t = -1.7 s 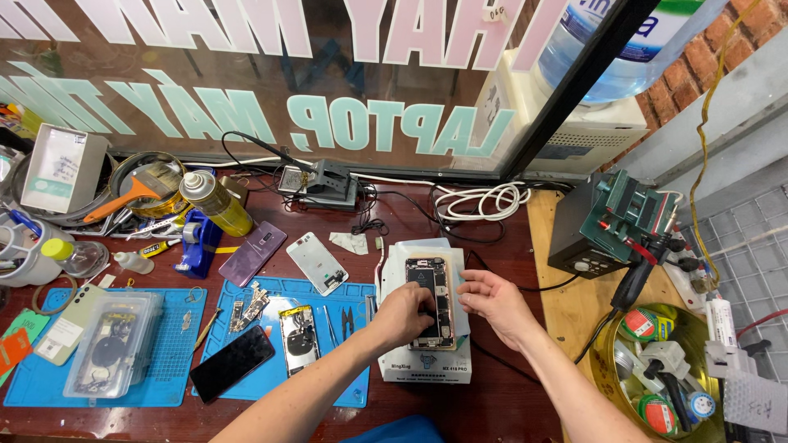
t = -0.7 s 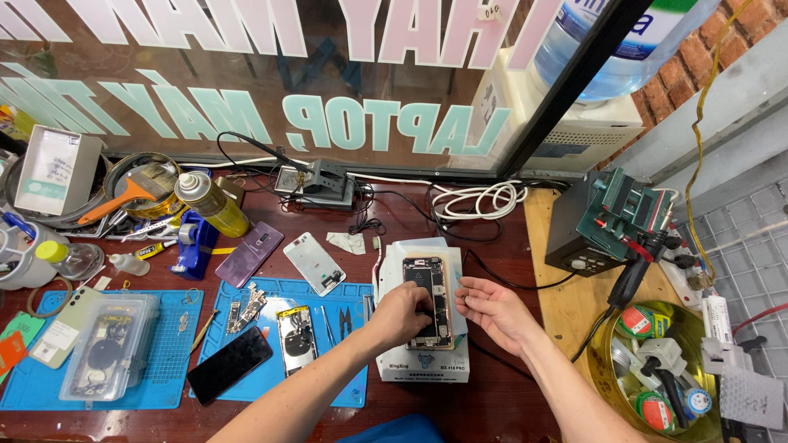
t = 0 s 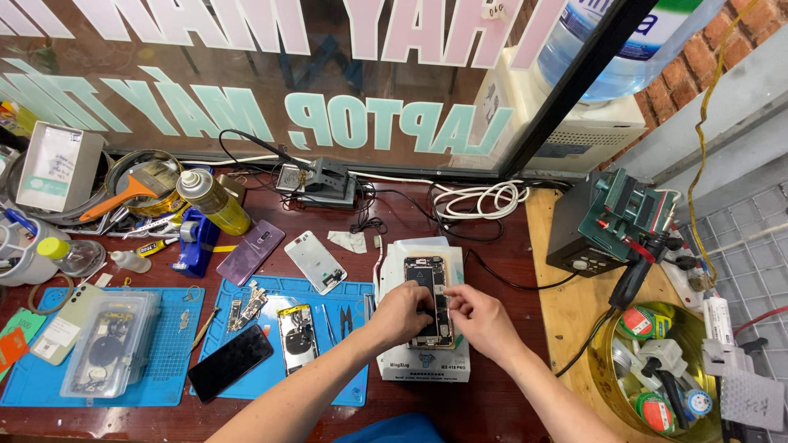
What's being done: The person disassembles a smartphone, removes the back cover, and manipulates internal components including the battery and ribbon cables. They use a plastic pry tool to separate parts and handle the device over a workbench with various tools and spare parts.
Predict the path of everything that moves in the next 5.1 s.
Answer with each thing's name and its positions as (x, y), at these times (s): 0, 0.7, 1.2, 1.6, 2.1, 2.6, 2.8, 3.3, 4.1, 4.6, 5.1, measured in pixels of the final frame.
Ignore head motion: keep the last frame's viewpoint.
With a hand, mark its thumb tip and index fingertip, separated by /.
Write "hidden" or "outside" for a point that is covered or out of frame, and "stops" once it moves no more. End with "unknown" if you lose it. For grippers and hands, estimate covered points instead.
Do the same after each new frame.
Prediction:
left hand: (427, 322)/(428, 310) (426, 321)/(427, 310) (427, 321)/(428, 309) (427, 322)/(428, 310) (428, 322)/(428, 310) (427, 322)/(427, 310) (427, 322)/(427, 310) (427, 322)/(427, 311) (426, 310)/(424, 297) (404, 278)/(395, 264) (406, 280)/(401, 269)
right hand: (454, 312)/(446, 292) (451, 315)/(433, 286) (452, 316)/(434, 289) (451, 321)/(437, 291) (451, 314)/(437, 287) (452, 315)/(437, 292) (452, 316)/(440, 294) (444, 321)/(449, 310) (456, 292)/(454, 288) (437, 266)/(438, 258) (418, 260)/(417, 257)

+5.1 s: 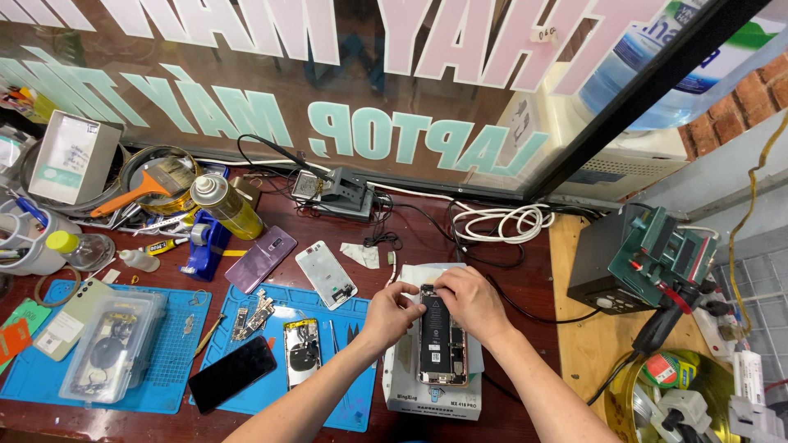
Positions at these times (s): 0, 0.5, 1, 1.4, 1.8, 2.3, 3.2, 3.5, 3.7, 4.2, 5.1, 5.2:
thin tan pry tool: (209, 336) (209, 336) (209, 336) (209, 336) (209, 336) (218, 294) (448, 273) (446, 273) (449, 273) (451, 278) (433, 290) (432, 290)
left hand: (424, 307)/(420, 295) (351, 287)/(353, 289) (369, 321)/(362, 327) (370, 315)/(366, 317) (264, 299)/(263, 299) (221, 305)/(218, 297) (432, 315)/(425, 268) (431, 315)/(424, 276) (431, 314)/(424, 279) (434, 316)/(431, 286) stops
right hand: (441, 290)/(440, 287) (449, 288)/(451, 281) (449, 289)/(452, 282) (453, 289)/(455, 280) (441, 282)/(447, 268) (441, 273)/(444, 264) (444, 276)/(454, 259) (443, 278)/(450, 260) (444, 277)/(454, 260) (448, 283)/(454, 263) (429, 280)/(444, 280) (429, 280)/(436, 275)

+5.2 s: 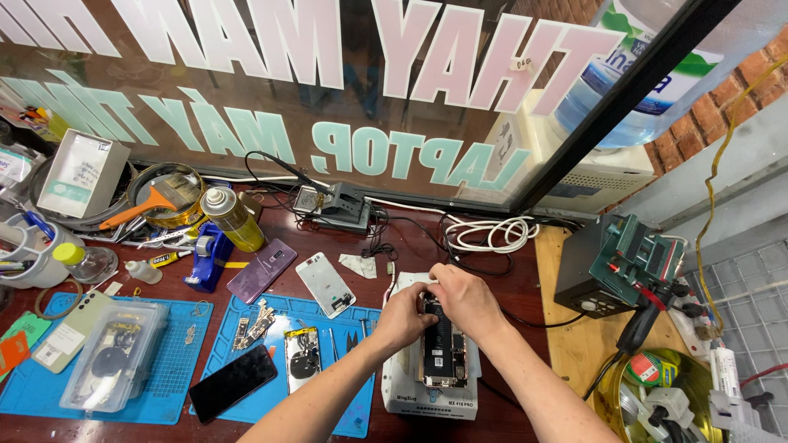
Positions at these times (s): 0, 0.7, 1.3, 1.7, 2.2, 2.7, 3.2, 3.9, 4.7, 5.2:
thin tan pry tool: (433, 293) (431, 294) (440, 289) (453, 288) (476, 291) (471, 293) (471, 293) (454, 294) stops
left hand: (435, 321)/(429, 294) (434, 322)/(431, 292) (435, 322)/(432, 294) (429, 306)/(425, 298) (351, 290)/(351, 293) (380, 290)/(378, 295) (412, 308)/(407, 305) (429, 303)/(431, 294) stops
right hand: (430, 284)/(436, 279) (431, 285)/(428, 280) (442, 285)/(441, 280) (449, 285)/(448, 278) (470, 285)/(471, 278) (467, 286)/(469, 278) (462, 291)/(465, 279) (456, 290)/(458, 279) (441, 286)/(439, 279) (453, 291)/(451, 277)

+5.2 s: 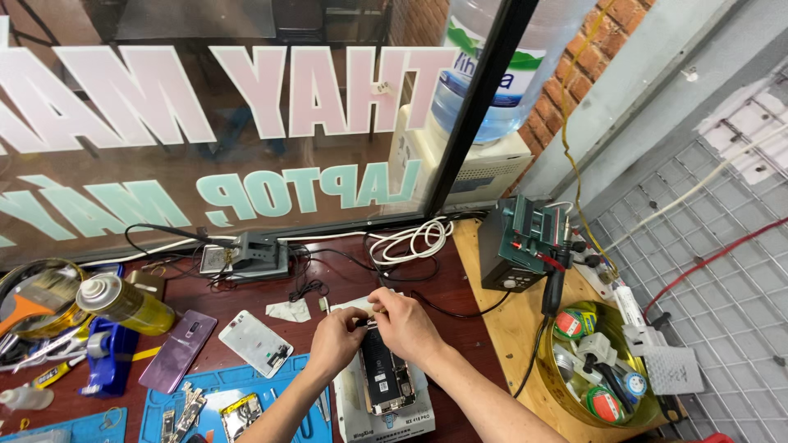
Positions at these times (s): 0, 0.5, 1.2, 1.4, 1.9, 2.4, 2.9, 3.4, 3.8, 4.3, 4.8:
thin tan pry tool: (374, 313) (376, 312) (376, 319) (374, 320) (371, 318) (368, 315) (365, 313) (380, 303) (393, 310) (387, 316) (394, 314)
left hand: (362, 330)/(364, 316) (359, 327)/(363, 316) (362, 329)/(363, 320) (362, 330)/(363, 321) (362, 332)/(358, 316) (361, 330)/(361, 316) (362, 328)/(365, 322) (347, 320)/(346, 316) (346, 336)/(347, 328) (363, 325)/(365, 322) (361, 329)/(362, 323)
right hand: (376, 312)/(372, 299) (380, 311)/(375, 298) (382, 314)/(376, 301) (381, 314)/(376, 301) (356, 312)/(364, 307) (366, 308)/(353, 304) (369, 309)/(359, 305) (386, 291)/(383, 278) (390, 303)/(388, 291) (391, 304)/(390, 291) (398, 306)/(397, 297)

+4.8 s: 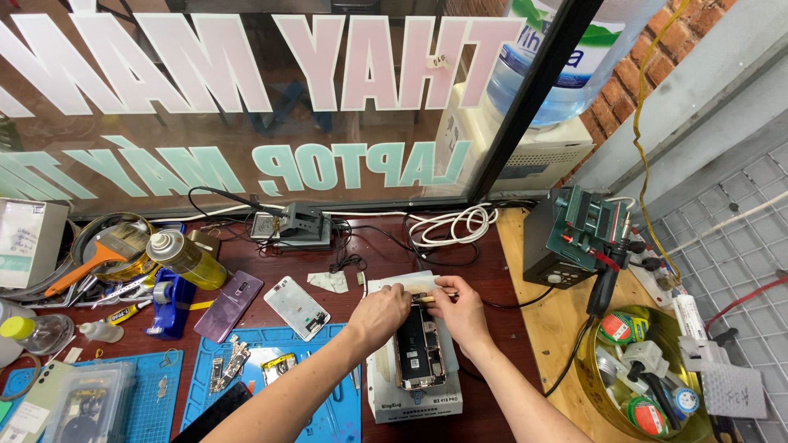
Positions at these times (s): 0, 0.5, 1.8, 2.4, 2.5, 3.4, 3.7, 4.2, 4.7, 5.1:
left hand: (395, 308)/(397, 303) (399, 305)/(400, 303) (376, 294)/(376, 285) (407, 307)/(406, 298) stops
right hand: (435, 290)/(434, 281) (438, 293)/(438, 288) (419, 287)/(416, 278) (418, 286)/(416, 276) (415, 290)/(413, 279) (426, 282)/(420, 275) (428, 283)/(427, 275) (438, 281)/(436, 274) (433, 285)/(428, 276) (429, 282)/(435, 278)

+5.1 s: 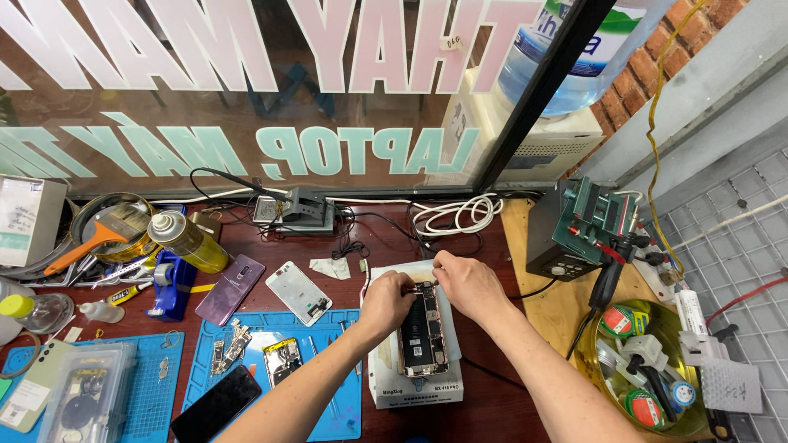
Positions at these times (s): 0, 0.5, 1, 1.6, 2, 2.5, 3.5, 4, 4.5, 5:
thin tan pry tool: (435, 282) (435, 278) (434, 274) (439, 278) (441, 273) (447, 284) (452, 291) (448, 289) (448, 289) (436, 278)
left hand: (412, 296)/(410, 287) (412, 297)/(410, 287) (411, 298)/(409, 288) (413, 297)/(411, 287) (412, 287)/(410, 286) (375, 289)/(372, 289) (383, 288)/(381, 288) (400, 309)/(393, 289) (401, 317)/(387, 279) (402, 317)/(390, 278)
right hand: (434, 270)/(440, 267) (428, 269)/(425, 265) (435, 270)/(423, 264) (445, 274)/(430, 264) (441, 270)/(431, 257) (448, 281)/(440, 270) (451, 284)/(447, 272) (447, 280)/(444, 269) (451, 278)/(449, 265) (434, 272)/(430, 259)

